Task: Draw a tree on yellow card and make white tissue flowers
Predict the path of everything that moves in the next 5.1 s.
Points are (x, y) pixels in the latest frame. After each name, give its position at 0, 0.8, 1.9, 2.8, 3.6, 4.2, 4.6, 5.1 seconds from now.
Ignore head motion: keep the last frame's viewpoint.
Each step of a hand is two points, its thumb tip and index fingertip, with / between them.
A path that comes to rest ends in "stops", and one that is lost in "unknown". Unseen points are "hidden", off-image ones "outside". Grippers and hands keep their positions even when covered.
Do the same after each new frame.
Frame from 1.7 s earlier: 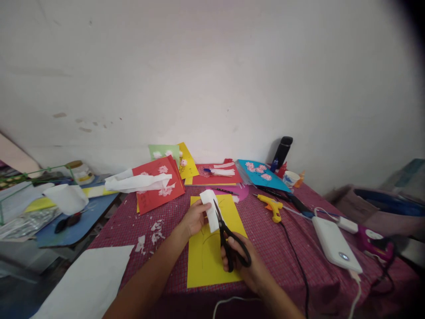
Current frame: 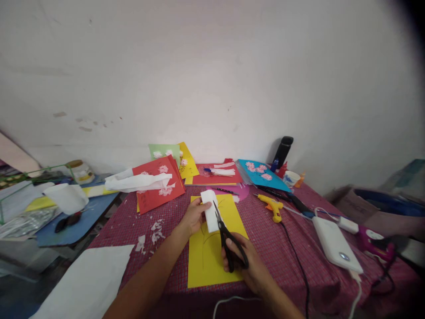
black-handled scissors: (227, 239) (254, 236) (267, 234) stops
folded white tissue: (211, 210) (208, 206) (217, 229) (220, 206) (218, 215) (220, 213) (216, 208) (221, 216)
left hand: (211, 204)/(210, 199) (208, 200)/(207, 196) (218, 223)/(224, 215) (211, 203)/(207, 193) (212, 208)/(214, 198) (207, 200)/(211, 196) (210, 202)/(210, 195) (216, 209)/(215, 195)
right hand: (228, 239)/(224, 242) (255, 247)/(250, 237) (225, 216)/(224, 217) (232, 205)/(231, 207) (230, 219)/(223, 203) (230, 221)/(229, 213) (228, 221)/(227, 216) (222, 214)/(220, 210)

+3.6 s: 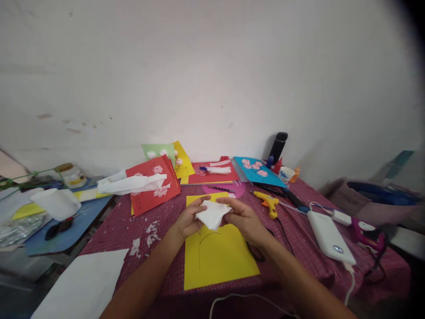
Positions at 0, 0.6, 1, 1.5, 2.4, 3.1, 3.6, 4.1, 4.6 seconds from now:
black-handled scissors: (256, 253) (256, 253) (256, 253) (256, 253) (256, 253) (256, 253) (244, 229) (246, 230) (265, 226)
folded white tissue: (213, 214) (215, 212) (210, 207) (216, 215) (216, 211) (210, 206) (205, 203) stops
left hand: (207, 207)/(209, 198) (202, 199)/(206, 196) (204, 202)/(205, 194) (211, 208)/(210, 194) (214, 213)/(217, 207) (210, 207)/(212, 202) (206, 203)/(206, 199) stops
right hand: (225, 218)/(218, 202) (225, 220)/(224, 212) (223, 220)/(222, 215) (217, 213)/(216, 209) (218, 208)/(215, 205) (221, 210)/(221, 208) (254, 243)/(251, 231) (256, 244)/(254, 233) (269, 234)/(260, 227)

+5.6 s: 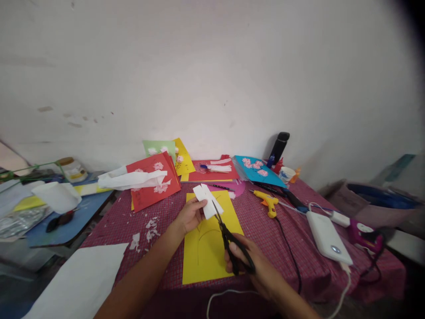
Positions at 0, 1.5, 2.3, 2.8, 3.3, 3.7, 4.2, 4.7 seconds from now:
black-handled scissors: (230, 240) (224, 236) (225, 237) (225, 238) (224, 238) (225, 235) stops
right hand: (230, 244)/(226, 246) (222, 238)/(218, 233) (222, 239)/(219, 234) (221, 239)/(219, 236) (221, 239)/(219, 238) (222, 237)/(220, 236) (220, 234)/(218, 232) (220, 234)/(218, 232)

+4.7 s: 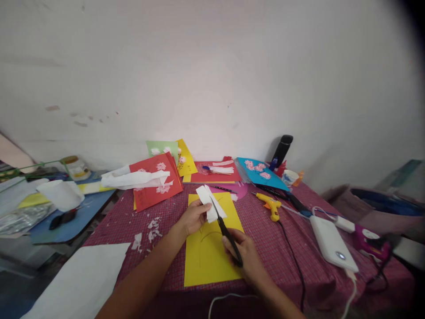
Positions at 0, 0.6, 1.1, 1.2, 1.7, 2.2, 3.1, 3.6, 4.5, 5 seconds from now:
black-handled scissors: (226, 235) (227, 234) (226, 234) (226, 234) (226, 230) (225, 230) (224, 230) (225, 229) (255, 218) (260, 222)
folded white tissue: (209, 204) (211, 205) (210, 205) (210, 205) (210, 205) (209, 205) (208, 205) (206, 205) (197, 199) (197, 198)
left hand: (212, 205)/(213, 202) (214, 207)/(216, 205) (214, 208)/(215, 205) (214, 208)/(216, 205) (215, 208)/(216, 207) (214, 207)/(215, 205) (213, 205)/(214, 207) (211, 202)/(211, 203) (201, 196)/(199, 196) (201, 195)/(199, 195)
right hand: (223, 237)/(221, 234) (223, 236)/(220, 233) (222, 234)/(220, 235) (222, 235)/(220, 235) (223, 232)/(220, 232) (223, 231)/(220, 231) (221, 232)/(220, 235) (221, 230)/(220, 229) (262, 228)/(260, 221) (215, 203)/(217, 203)

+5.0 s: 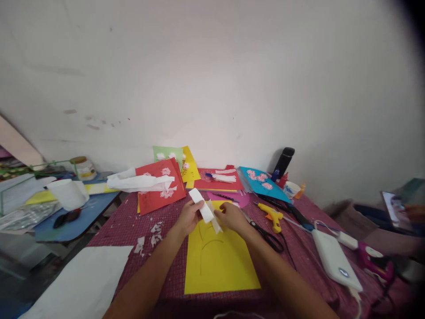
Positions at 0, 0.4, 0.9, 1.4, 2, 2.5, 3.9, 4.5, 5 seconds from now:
folded white tissue: (201, 205) (203, 207) (207, 209) (208, 212) (212, 213) (213, 213) (206, 208) (201, 213) (198, 209)
white tissue strip: (214, 219) (214, 207) (223, 201) (218, 207) (214, 212) (213, 213) (206, 207) (201, 213) (198, 209)
left hand: (205, 202)/(203, 202) (207, 204)/(208, 202) (210, 206)/(211, 205) (213, 210)/(215, 207) (211, 213)/(216, 206) (209, 216)/(215, 211) (203, 199)/(207, 203) (200, 197)/(202, 195) (193, 193)/(195, 193)
right hand: (218, 210)/(220, 211) (215, 203)/(214, 206) (223, 197)/(221, 199) (218, 200)/(214, 202) (214, 205)/(210, 207) (213, 206)/(211, 209) (208, 213)/(207, 211) (204, 218)/(204, 219) (204, 218)/(203, 218)

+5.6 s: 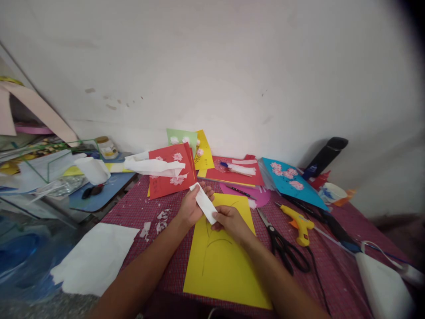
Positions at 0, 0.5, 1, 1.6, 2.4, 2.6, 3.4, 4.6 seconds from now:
folded white tissue: (205, 204) (213, 215) (219, 205) (219, 209) (222, 203) (222, 203) (214, 210) (214, 212)
white tissue strip: (205, 204) (213, 215) (219, 205) (219, 209) (222, 203) (222, 203) (214, 210) (214, 212)
left hand: (200, 185)/(203, 184) (214, 194)/(217, 193) (221, 203)/(221, 201) (221, 206)/(220, 205) (222, 205)/(224, 204) (223, 207)/(224, 206) (221, 206)/(223, 210) (217, 199)/(223, 208)
right hand: (213, 213)/(210, 216) (213, 212)/(213, 216) (221, 204)/(218, 207) (222, 206)/(221, 207) (226, 202)/(226, 207) (226, 203)/(227, 206) (225, 209)/(219, 206) (226, 209)/(218, 206)

